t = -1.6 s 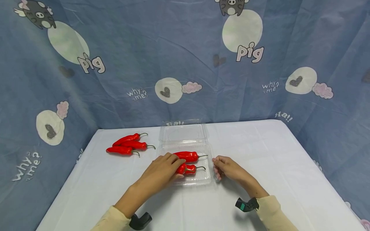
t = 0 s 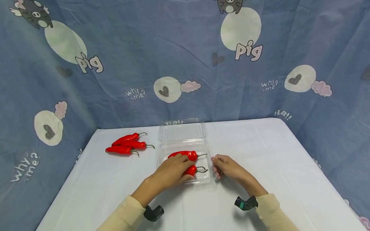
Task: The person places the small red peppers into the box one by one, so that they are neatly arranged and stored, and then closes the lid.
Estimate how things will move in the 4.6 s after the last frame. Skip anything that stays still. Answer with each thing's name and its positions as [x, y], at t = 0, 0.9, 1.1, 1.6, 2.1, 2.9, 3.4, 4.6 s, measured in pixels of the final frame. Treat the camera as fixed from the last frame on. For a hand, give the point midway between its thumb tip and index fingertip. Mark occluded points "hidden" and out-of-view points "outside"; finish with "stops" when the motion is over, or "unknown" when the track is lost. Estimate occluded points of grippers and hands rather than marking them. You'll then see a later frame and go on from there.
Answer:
left hand: [189, 170] [188, 171] [187, 170] [177, 166] [163, 162] [140, 155] [129, 153] [124, 154]

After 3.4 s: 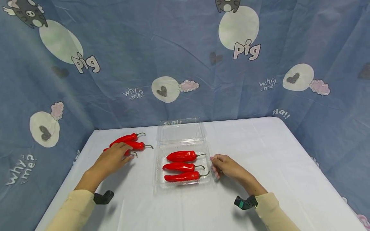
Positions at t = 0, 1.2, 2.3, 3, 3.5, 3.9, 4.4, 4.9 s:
red chili pepper: [117, 151] [120, 154] [122, 155] [127, 153] [132, 151] [136, 151] [143, 150] [150, 150]
left hand: [128, 154] [122, 154] [123, 155] [129, 152] [134, 150] [138, 150] [145, 149] [152, 149]

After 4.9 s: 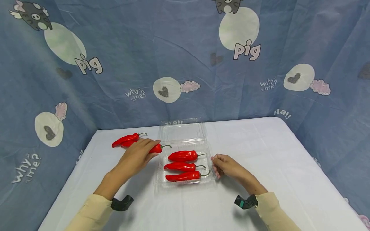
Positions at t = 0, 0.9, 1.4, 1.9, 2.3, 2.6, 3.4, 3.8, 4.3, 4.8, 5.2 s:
red chili pepper: [151, 150] [169, 150] [178, 151] [185, 153] [186, 154] [186, 154] [184, 156] stops
left hand: [154, 149] [172, 150] [181, 150] [189, 152] [190, 152] [191, 151] [188, 152] [181, 150] [164, 146] [148, 144] [138, 146]

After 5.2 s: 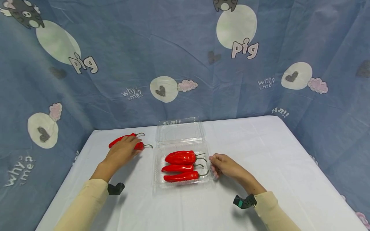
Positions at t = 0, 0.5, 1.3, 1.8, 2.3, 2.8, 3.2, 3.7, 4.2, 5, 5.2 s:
red chili pepper: [134, 146] [133, 147] [132, 153] [129, 154] [130, 153] [131, 152] [138, 152] [151, 154] [163, 157] [184, 165] [185, 166]
left hand: [135, 147] [133, 148] [131, 154] [129, 156] [129, 154] [131, 151] [140, 151] [153, 154] [166, 157] [187, 164] [188, 165]

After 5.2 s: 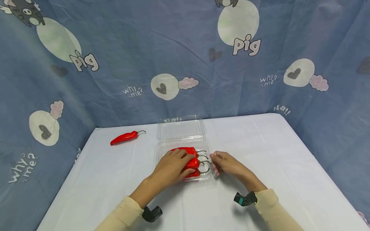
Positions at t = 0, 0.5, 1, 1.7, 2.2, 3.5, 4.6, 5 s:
left hand: [189, 163] [189, 166] [188, 166] [174, 159] [161, 155] [139, 146] [130, 140] [127, 137]

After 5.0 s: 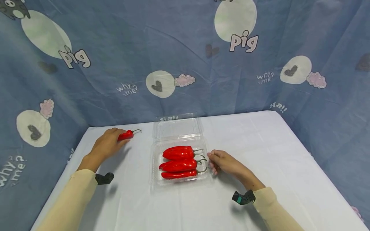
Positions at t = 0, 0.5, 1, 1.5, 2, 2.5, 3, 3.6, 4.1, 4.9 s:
red chili pepper: [123, 136] [122, 136] [125, 137] [125, 138] [125, 140] [122, 141] [123, 143] [125, 143] [127, 142] [136, 140]
left hand: [122, 137] [120, 135] [122, 137] [122, 139] [121, 141] [119, 142] [119, 144] [121, 143] [123, 142] [133, 140]

